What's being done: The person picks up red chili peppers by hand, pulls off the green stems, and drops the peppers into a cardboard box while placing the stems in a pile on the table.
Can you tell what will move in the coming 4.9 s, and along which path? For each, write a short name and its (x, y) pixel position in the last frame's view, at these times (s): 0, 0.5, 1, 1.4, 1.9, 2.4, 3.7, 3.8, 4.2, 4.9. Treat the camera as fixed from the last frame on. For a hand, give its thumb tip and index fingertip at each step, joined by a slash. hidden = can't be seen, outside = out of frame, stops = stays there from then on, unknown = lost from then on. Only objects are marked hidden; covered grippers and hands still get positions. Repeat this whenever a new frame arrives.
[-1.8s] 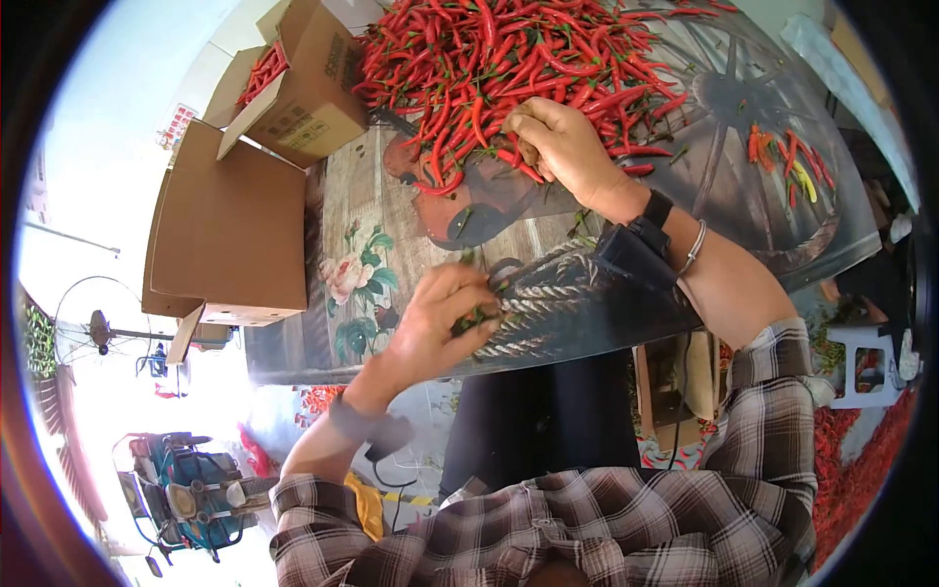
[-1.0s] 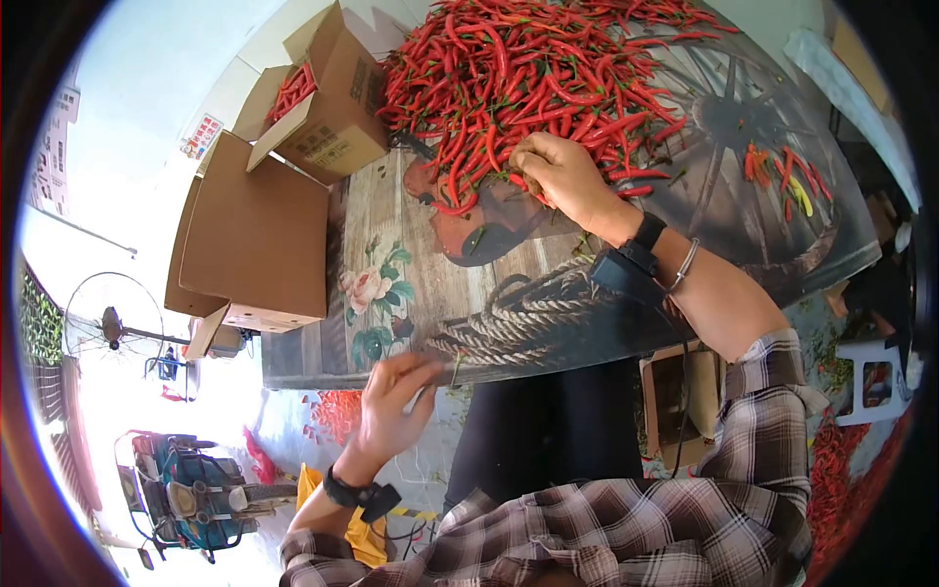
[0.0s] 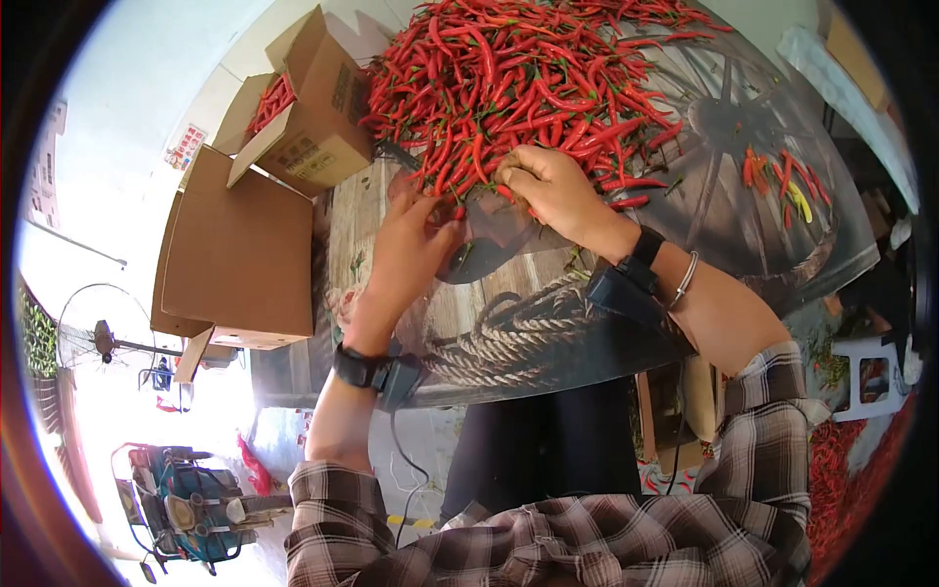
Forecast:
bunch of red chili peppers: (448, 213) (471, 208) (485, 214) (437, 195) (445, 182) (431, 190) (492, 213) (492, 212) (494, 215) (417, 185)
left hand: (449, 228)/(444, 203) (476, 216)/(472, 200) (491, 231)/(487, 216) (438, 176)/(426, 170) (454, 177)/(441, 170) (442, 173)/(437, 176) (506, 215)/(502, 206) (504, 217)/(501, 209) (507, 221)/(497, 212) (417, 166)/(424, 171)
right hand: (504, 174)/(506, 184) (493, 187)/(497, 195) (498, 200)/(509, 190) (506, 186)/(502, 182) (506, 182)/(503, 181) (503, 180)/(503, 179) (497, 176)/(501, 194) (496, 178)/(503, 193) (506, 165)/(507, 184) (487, 199)/(489, 203)

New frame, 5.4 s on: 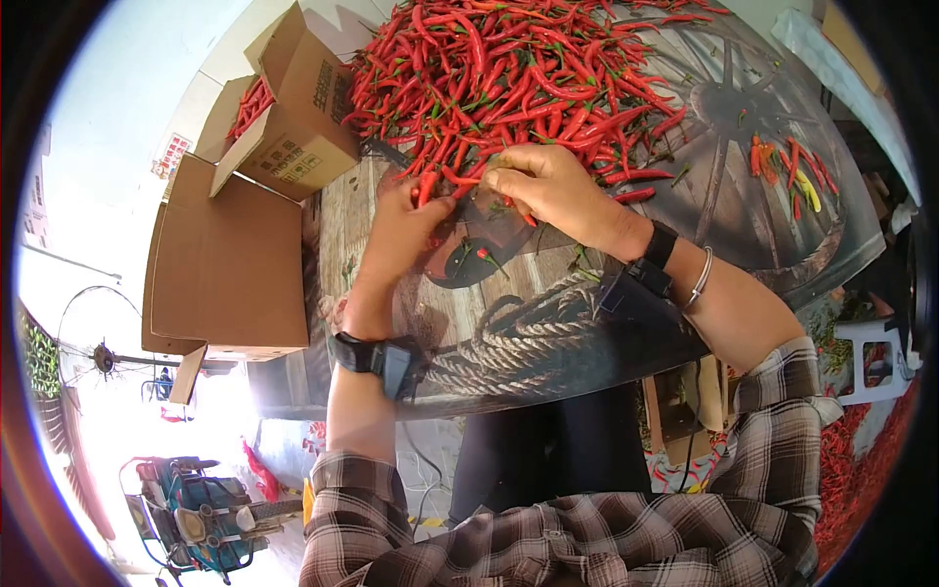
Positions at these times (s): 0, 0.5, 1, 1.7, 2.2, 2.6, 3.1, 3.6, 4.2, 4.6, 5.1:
bunch of red chili peppers: (427, 191) (422, 197) (478, 217) (432, 163) (415, 174) (434, 178) (423, 179) (445, 193) (456, 197) (468, 209) (468, 214)
left hand: (449, 197)/(445, 195) (432, 198)/(431, 199) (506, 217)/(504, 225) (456, 154)/(449, 161) (433, 158)/(433, 156) (457, 161)/(456, 154) (428, 150)/(427, 155) (458, 163)/(467, 167) (473, 164)/(475, 157) (490, 182)/(495, 174) (496, 205)/(494, 192)
right hand: (491, 180)/(495, 192) (498, 162)/(495, 167) (492, 177)/(503, 196) (493, 171)/(494, 182) (496, 175)/(493, 181) (485, 202)/(484, 199) (497, 198)/(498, 184) (500, 178)/(494, 165) (490, 200)/(482, 190) (485, 211)/(472, 180) (488, 181)/(485, 191)

